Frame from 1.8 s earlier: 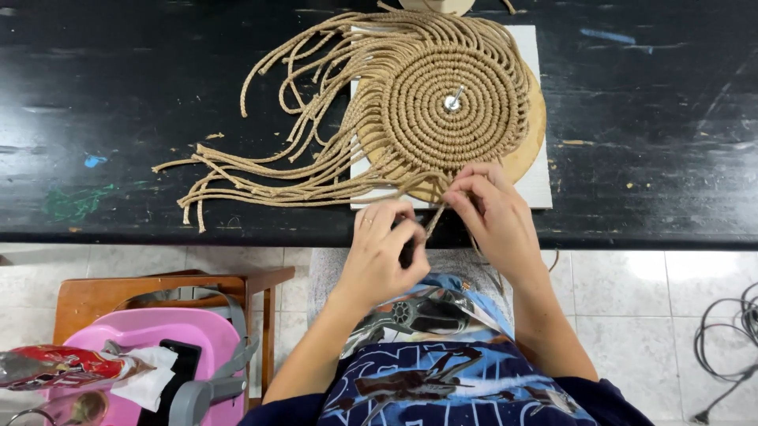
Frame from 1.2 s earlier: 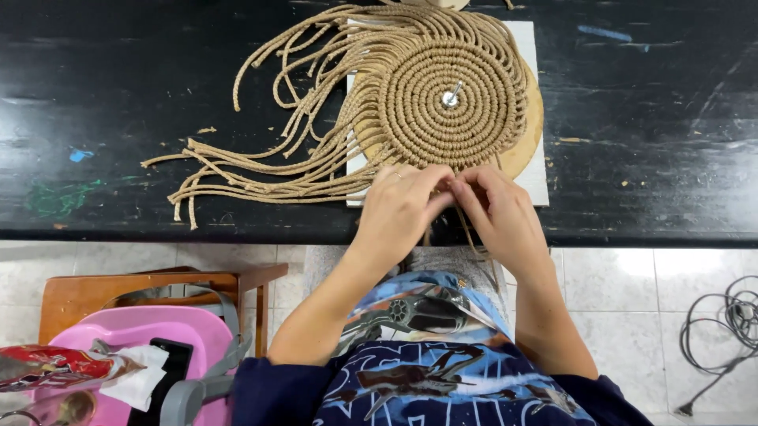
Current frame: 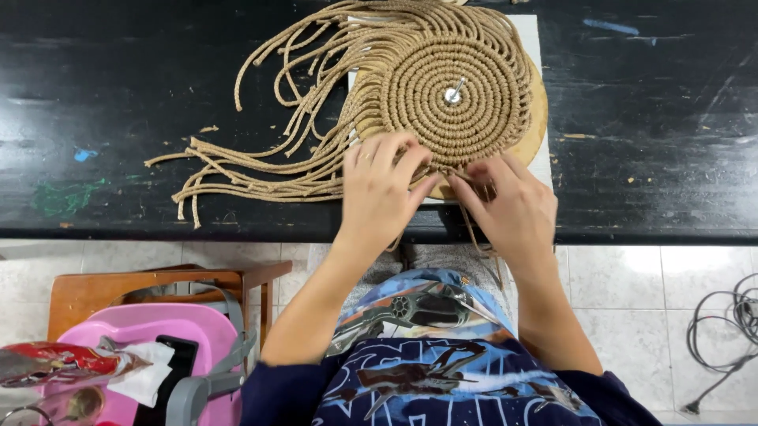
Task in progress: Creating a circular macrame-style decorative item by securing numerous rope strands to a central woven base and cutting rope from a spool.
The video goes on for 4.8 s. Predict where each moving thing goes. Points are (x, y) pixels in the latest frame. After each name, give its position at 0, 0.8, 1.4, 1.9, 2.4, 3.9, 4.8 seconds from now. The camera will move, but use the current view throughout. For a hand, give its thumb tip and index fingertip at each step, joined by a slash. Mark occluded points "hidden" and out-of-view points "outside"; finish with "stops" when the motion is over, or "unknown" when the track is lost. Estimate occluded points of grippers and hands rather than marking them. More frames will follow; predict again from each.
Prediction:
left hand: (441, 172)/(425, 158) (465, 247)/(478, 236) (462, 174)/(455, 167) (455, 236)/(440, 232) (428, 180)/(426, 174) (465, 169)/(467, 161) (442, 223)/(406, 214)
right hand: (449, 180)/(471, 174) (473, 204)/(452, 197) (466, 181)/(470, 173) (465, 187)/(468, 189) (477, 181)/(475, 165) (467, 172)/(477, 160) (462, 180)/(469, 180)

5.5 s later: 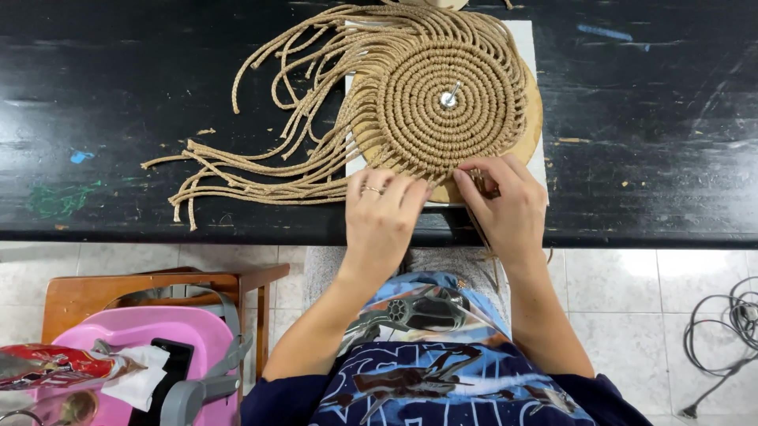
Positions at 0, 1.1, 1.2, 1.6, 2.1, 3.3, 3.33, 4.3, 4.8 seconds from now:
left hand: (431, 186)/(424, 186) (449, 169)/(429, 154) (466, 205)/(439, 180) (475, 246)/(473, 207) (458, 154)/(441, 124) (429, 284)/(418, 281) (436, 270)/(423, 262) (433, 180)/(428, 185) (447, 187)/(443, 179)
right hand: (453, 171)/(461, 167) (462, 213)/(487, 210) (468, 218)/(483, 214) (478, 194)/(479, 186) (487, 173)/(489, 163) (461, 191)/(464, 186) (460, 191)/(463, 186) (459, 172)/(458, 163) (458, 176)/(464, 169)

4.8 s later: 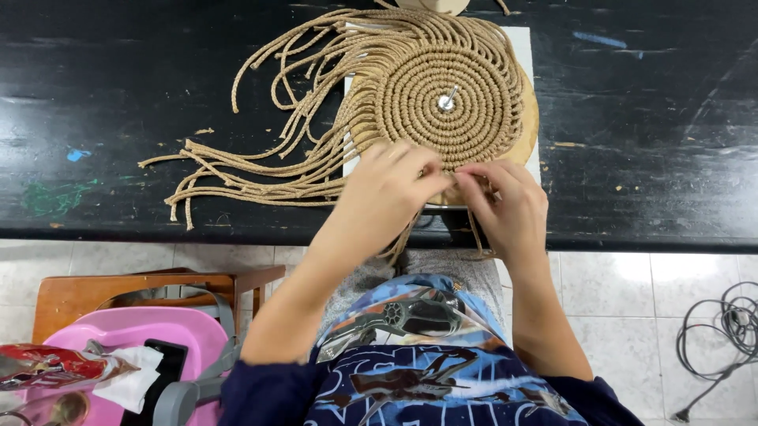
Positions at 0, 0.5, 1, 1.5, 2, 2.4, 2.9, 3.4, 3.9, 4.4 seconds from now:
left hand: (445, 188)/(442, 181) (458, 177)/(457, 168) (454, 183)/(450, 183) (460, 230)/(443, 212) (434, 178)/(429, 178) (435, 217)/(430, 222) (436, 215)/(427, 214) (441, 217)/(426, 200) (458, 198)/(440, 182) (467, 234)/(487, 224)
right hand: (456, 178)/(462, 171) (460, 181)/(465, 170) (469, 182)/(470, 183) (461, 184)/(466, 187) (466, 179)/(466, 169) (457, 169)/(464, 169) (457, 173)/(453, 172) (453, 175)/(451, 153) (466, 213)/(484, 210) (476, 185)/(486, 171)

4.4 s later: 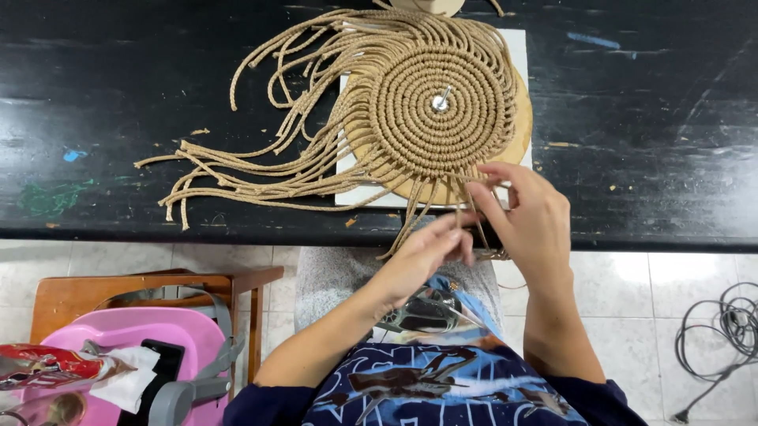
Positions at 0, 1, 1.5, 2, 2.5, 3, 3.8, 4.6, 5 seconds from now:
left hand: (462, 233)/(481, 223) (451, 178)/(449, 169) (453, 182)/(446, 173) (445, 283)/(424, 283) (429, 187)/(426, 182) (429, 176)/(441, 177) (466, 161)/(476, 148) (465, 199)/(448, 176) (461, 265)/(435, 258)
right hand: (470, 184)/(480, 170) (461, 188)/(471, 176) (463, 185)/(466, 181) (463, 190)/(463, 189) (465, 196)/(474, 175) (465, 175)/(462, 166) (489, 172)/(475, 169) (464, 182)/(469, 182) (467, 183)/(470, 187)

